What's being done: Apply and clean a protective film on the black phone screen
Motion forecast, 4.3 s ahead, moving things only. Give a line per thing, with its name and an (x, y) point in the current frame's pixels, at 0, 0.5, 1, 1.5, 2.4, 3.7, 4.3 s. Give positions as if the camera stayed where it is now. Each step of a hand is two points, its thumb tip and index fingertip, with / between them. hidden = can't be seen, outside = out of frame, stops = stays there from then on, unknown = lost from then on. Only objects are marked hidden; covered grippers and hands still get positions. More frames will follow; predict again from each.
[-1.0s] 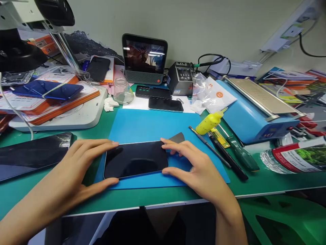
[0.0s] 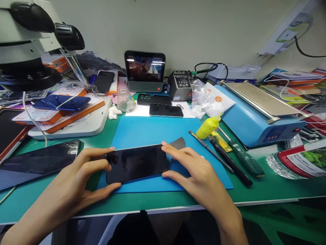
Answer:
left hand: (112, 177)/(109, 165) (114, 180)/(110, 164) (114, 177)/(108, 166) (114, 177)/(106, 171) (114, 177)/(110, 171) (114, 178)/(108, 167) (115, 177)/(107, 165)
right hand: (165, 168)/(160, 147) (163, 171)/(162, 141) (164, 171)/(162, 143) (164, 171)/(163, 143) (164, 169)/(162, 142) (175, 158)/(165, 143) (173, 155)/(163, 148)

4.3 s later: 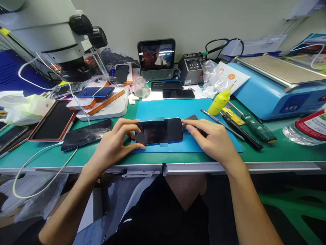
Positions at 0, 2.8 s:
right hand: (188, 126)/(180, 122) (182, 129)/(179, 125)

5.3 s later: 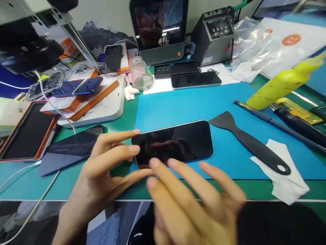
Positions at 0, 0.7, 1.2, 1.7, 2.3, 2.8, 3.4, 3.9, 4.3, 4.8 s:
black smartphone: (173, 144) (170, 149) (182, 164) (183, 136) hidden hidden hidden hidden hidden hidden
left hand: (144, 167)/(137, 151) (146, 166)/(137, 141) (172, 163)/(187, 117) (199, 152)/(204, 130) (193, 142)/(193, 123) (177, 144)/(177, 125) (178, 144)/(179, 126) (182, 147)/(184, 127) (186, 148)/(187, 127) (176, 137)/(174, 118)
right hand: (154, 199)/(140, 181) (205, 188)/(207, 167) unknown

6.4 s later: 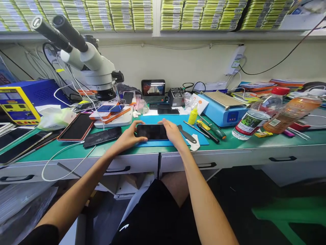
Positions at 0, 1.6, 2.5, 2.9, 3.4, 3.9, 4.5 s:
left hand: (147, 133)/(146, 127) (142, 123)/(144, 121) stops

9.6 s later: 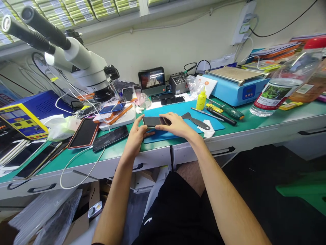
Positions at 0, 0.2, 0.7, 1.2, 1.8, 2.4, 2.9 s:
left hand: (147, 119)/(147, 117) (147, 120)/(147, 116) (149, 128)/(146, 117) (151, 132)/(147, 122) (152, 133)/(148, 121) (151, 135)/(148, 122) (151, 136)/(148, 123)
right hand: (156, 125)/(158, 117) (157, 125)/(159, 117) (156, 126)/(159, 119) (157, 129)/(160, 121) (156, 131)/(158, 118) (168, 130)/(164, 113) (170, 124)/(167, 112)

